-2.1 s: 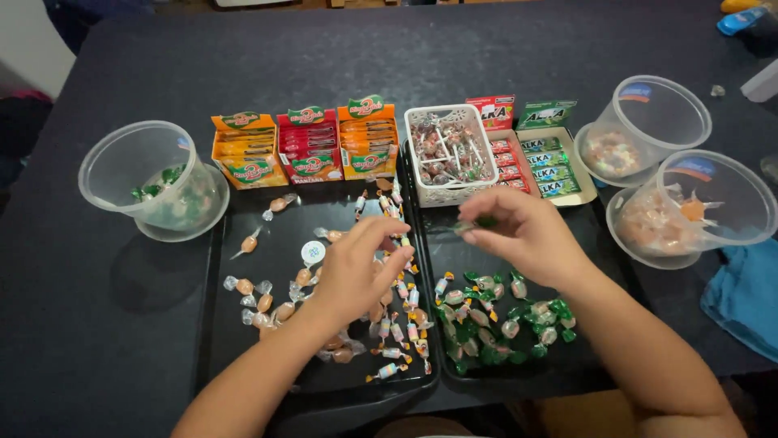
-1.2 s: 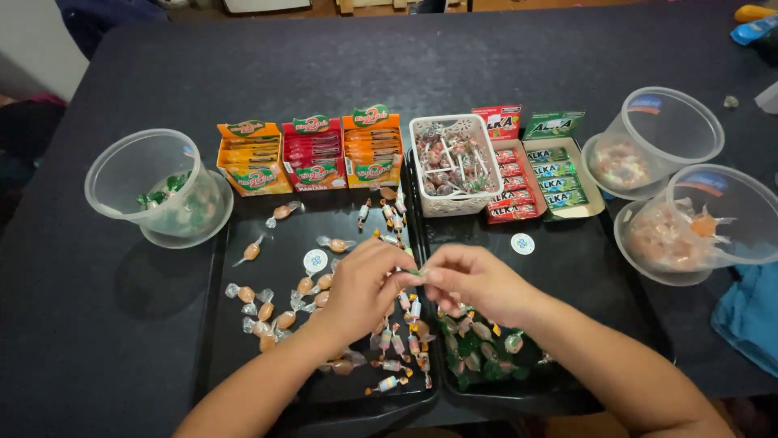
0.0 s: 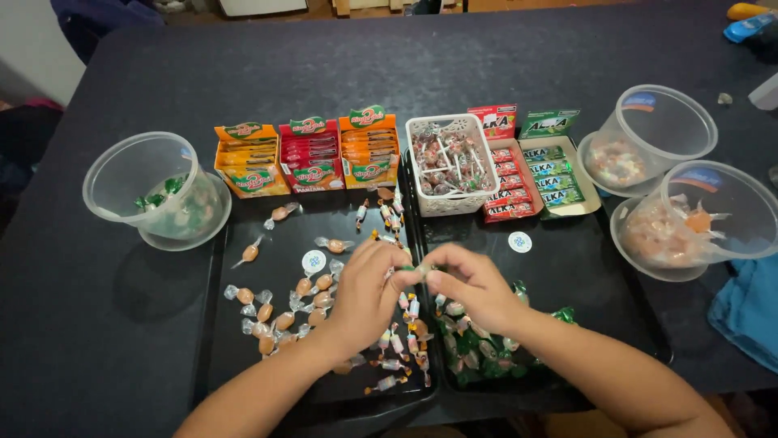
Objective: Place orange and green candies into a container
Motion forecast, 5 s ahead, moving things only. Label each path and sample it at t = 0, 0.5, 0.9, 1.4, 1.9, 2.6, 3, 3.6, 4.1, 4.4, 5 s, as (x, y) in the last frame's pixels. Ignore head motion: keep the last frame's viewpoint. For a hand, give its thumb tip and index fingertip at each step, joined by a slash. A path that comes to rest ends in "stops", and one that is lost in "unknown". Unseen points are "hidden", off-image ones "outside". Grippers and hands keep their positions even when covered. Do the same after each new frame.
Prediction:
green-wrapped candy: (422, 270) (428, 299) (414, 299) (411, 281) (421, 298) hidden hidden hidden hidden hidden hidden
orange candy in clear wrapper: (280, 213) (280, 213) (280, 213) (280, 213) (280, 213) (280, 213) (280, 213) (285, 207) (416, 274) stops
left hand: (418, 270)/(408, 276) (423, 303)/(417, 306) (401, 281)/(415, 287) (417, 282)/(403, 262) (420, 296)/(428, 280) (135, 159)/(141, 162) (191, 191)/(185, 185) (288, 211)/(278, 201) (413, 278)/(414, 267) (410, 282)/(415, 279) (415, 286)/(424, 284)
right hand: (429, 273)/(421, 270) (425, 292)/(426, 300) (432, 265)/(414, 289) (424, 290)/(425, 298) (430, 287)/(425, 283) (424, 256)/(414, 248) (420, 255)/(414, 255) (416, 271)/(409, 267) (420, 273)/(416, 270) (420, 280)/(418, 271) (425, 277)/(421, 283)

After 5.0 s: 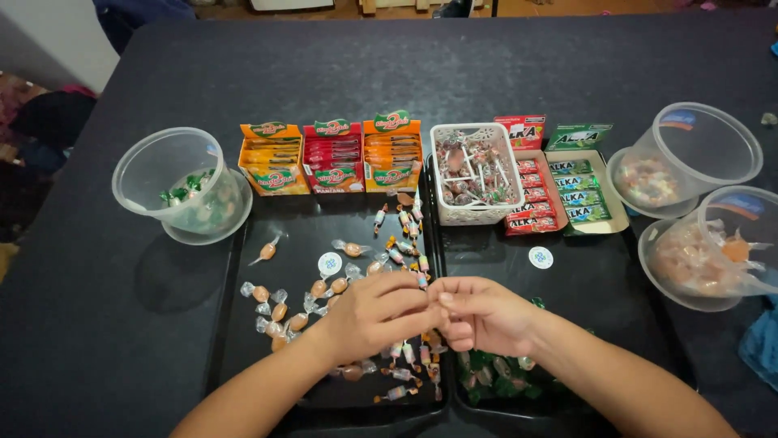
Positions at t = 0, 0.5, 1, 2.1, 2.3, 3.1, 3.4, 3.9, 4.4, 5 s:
green-wrapped candy: hidden hidden hidden hidden hidden (572, 320) (516, 255) (442, 294) (434, 298) (431, 298)
left hand: (429, 314)/(438, 312) (425, 311)/(435, 304) (420, 280)/(425, 300) (426, 291)/(430, 292) (422, 284)/(423, 286) (425, 287)/(427, 286) (427, 283)/(430, 279) (434, 300)/(434, 288) (411, 288)/(428, 299) (427, 289)/(424, 302)
right hand: (439, 300)/(434, 306) (446, 306)/(417, 299) (449, 299)/(414, 281) outside (735, 280)/(756, 250) (572, 326)/(562, 312) (498, 276)/(504, 243) (434, 309)/(434, 292) (441, 289)/(432, 310) (453, 310)/(438, 302)

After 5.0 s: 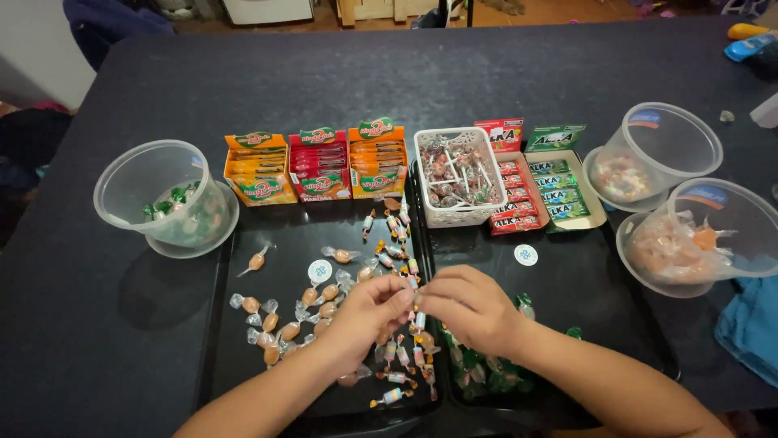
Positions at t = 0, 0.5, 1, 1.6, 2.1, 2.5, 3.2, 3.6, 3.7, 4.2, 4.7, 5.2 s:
green-wrapped candy: (415, 298) (429, 343) (415, 304) (421, 302) (413, 300) (418, 315) hidden hidden hidden hidden hidden hidden
orange candy in clear wrapper: (342, 257) (342, 257) (342, 257) (342, 257) (342, 257) (342, 257) (342, 257) (342, 257) (338, 249) (364, 273) (402, 308) (406, 304)
left hand: (411, 290)/(409, 303) (421, 341)/(420, 340) (407, 308)/(402, 300) (415, 304)/(425, 302) (408, 303)/(412, 308) (416, 314)/(427, 315) (126, 187)/(132, 171) (329, 259)/(331, 241) (326, 274)/(329, 246) (392, 310)/(402, 294) (405, 312)/(389, 299) (407, 288)/(405, 291)
right hand: (436, 309)/(422, 301) (427, 334)/(431, 337) (429, 316)/(420, 325) (425, 310)/(436, 323) (427, 300)/(422, 302) (427, 301)/(414, 295) (416, 289)/(407, 275) (413, 284)/(406, 278) (412, 285)/(405, 279) (408, 292)/(403, 304) (411, 311)/(404, 306) (415, 314)/(409, 302)

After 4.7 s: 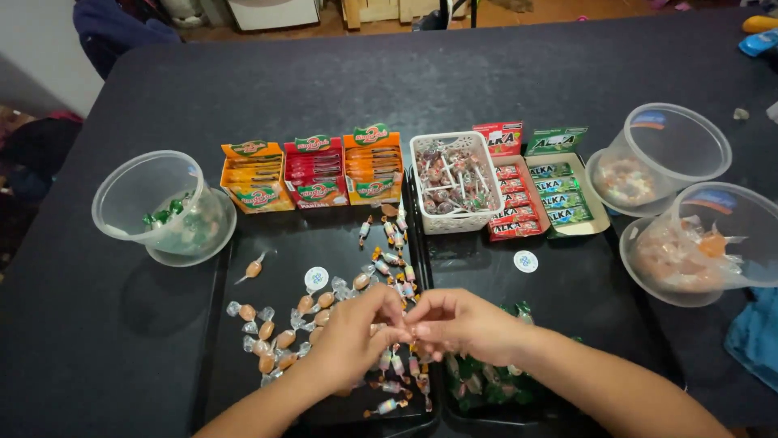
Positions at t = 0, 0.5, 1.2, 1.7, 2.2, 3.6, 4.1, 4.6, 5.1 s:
orange candy in clear wrapper: (407, 327) (411, 324) (414, 307) (430, 307) (491, 241) hidden hidden hidden hidden
green-wrapped candy: hidden hidden hidden hidden (586, 358) (591, 342) (427, 291) (422, 292) (424, 298)
left hand: (410, 332)/(393, 318) (413, 306)/(410, 309) (412, 315)/(411, 308) (411, 329)/(419, 318) (410, 316)/(412, 283) (421, 318)/(429, 305) (421, 309)/(420, 296) (409, 290)/(411, 294) (410, 294)/(412, 295)
right hand: (416, 332)/(409, 326) (420, 337)/(414, 326) (434, 308)/(420, 301) (426, 316)/(420, 293) (511, 248)/(515, 238) (583, 341)/(595, 337) (431, 299)/(441, 293) (430, 308)/(428, 280) (430, 306)/(428, 291)

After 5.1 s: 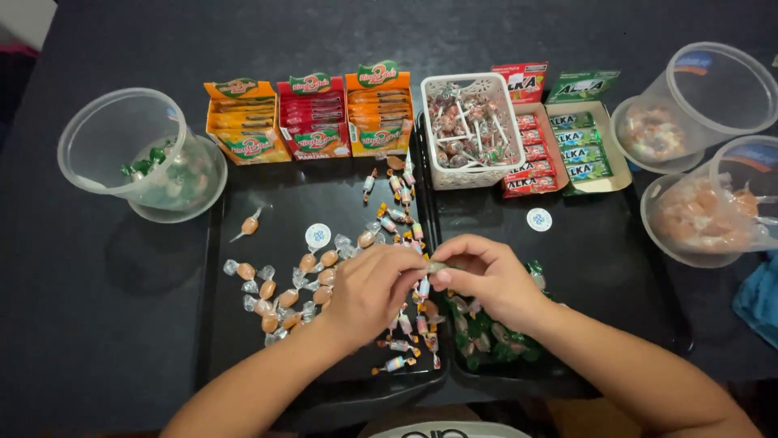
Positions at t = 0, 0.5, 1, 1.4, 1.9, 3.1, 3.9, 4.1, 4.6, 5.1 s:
green-wrapped candy: (435, 268) (432, 279) (437, 296) (434, 269) (428, 276) (441, 279) (450, 262) (483, 233) (523, 212) (440, 276)
left hand: (422, 266)/(424, 268) (428, 273)/(420, 266) (416, 288)/(423, 292) (421, 276)/(416, 269) (430, 275)/(430, 278) (437, 282)/(435, 274) (438, 294)/(436, 266) (436, 293)/(433, 265) (426, 285)/(428, 273) (436, 282)/(436, 263)
right hand: (439, 275)/(437, 259) (438, 281)/(432, 278) (443, 286)/(436, 290) (444, 278)/(432, 262) (465, 285)/(437, 277) (439, 278)/(438, 254) (449, 275)/(447, 253) (471, 244)/(478, 222) (514, 220)/(526, 202) (438, 285)/(434, 267)

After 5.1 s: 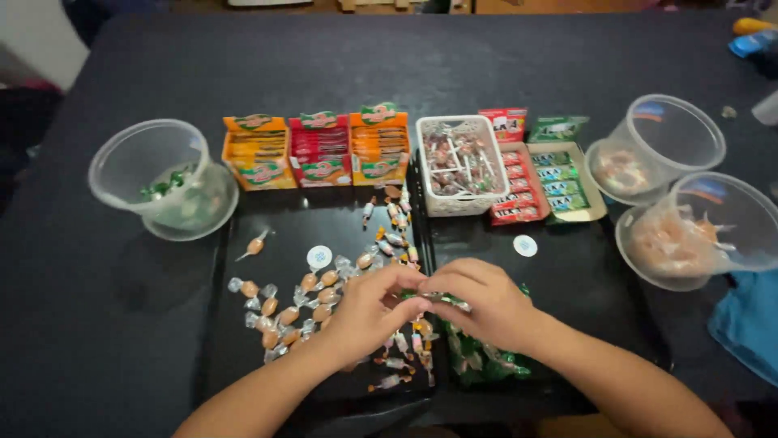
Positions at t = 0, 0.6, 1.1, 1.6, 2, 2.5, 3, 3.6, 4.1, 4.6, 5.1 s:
orange candy in clear wrapper: hidden hidden hidden (379, 264) (438, 279) (431, 296) (429, 309) (439, 299) (436, 292) (423, 281) (465, 266)
left hand: (426, 302)/(426, 285) (131, 176)/(123, 163) (369, 301)/(370, 273) (384, 278)/(386, 266) (434, 286)/(435, 274) (429, 297)/(431, 296) (432, 300)/(428, 303) (436, 301)/(428, 299) (432, 301)/(430, 286) (429, 292)/(409, 249) (436, 299)/(436, 258)
right hand: (428, 304)/(424, 287) (437, 288)/(434, 267) (438, 291)/(426, 279) (431, 294)/(424, 267) (432, 294)/(431, 268) (435, 298)/(431, 298) (449, 328)/(438, 314) (452, 305)/(444, 300) (440, 299)/(434, 278) (435, 286)/(431, 263) (464, 271)/(466, 249)

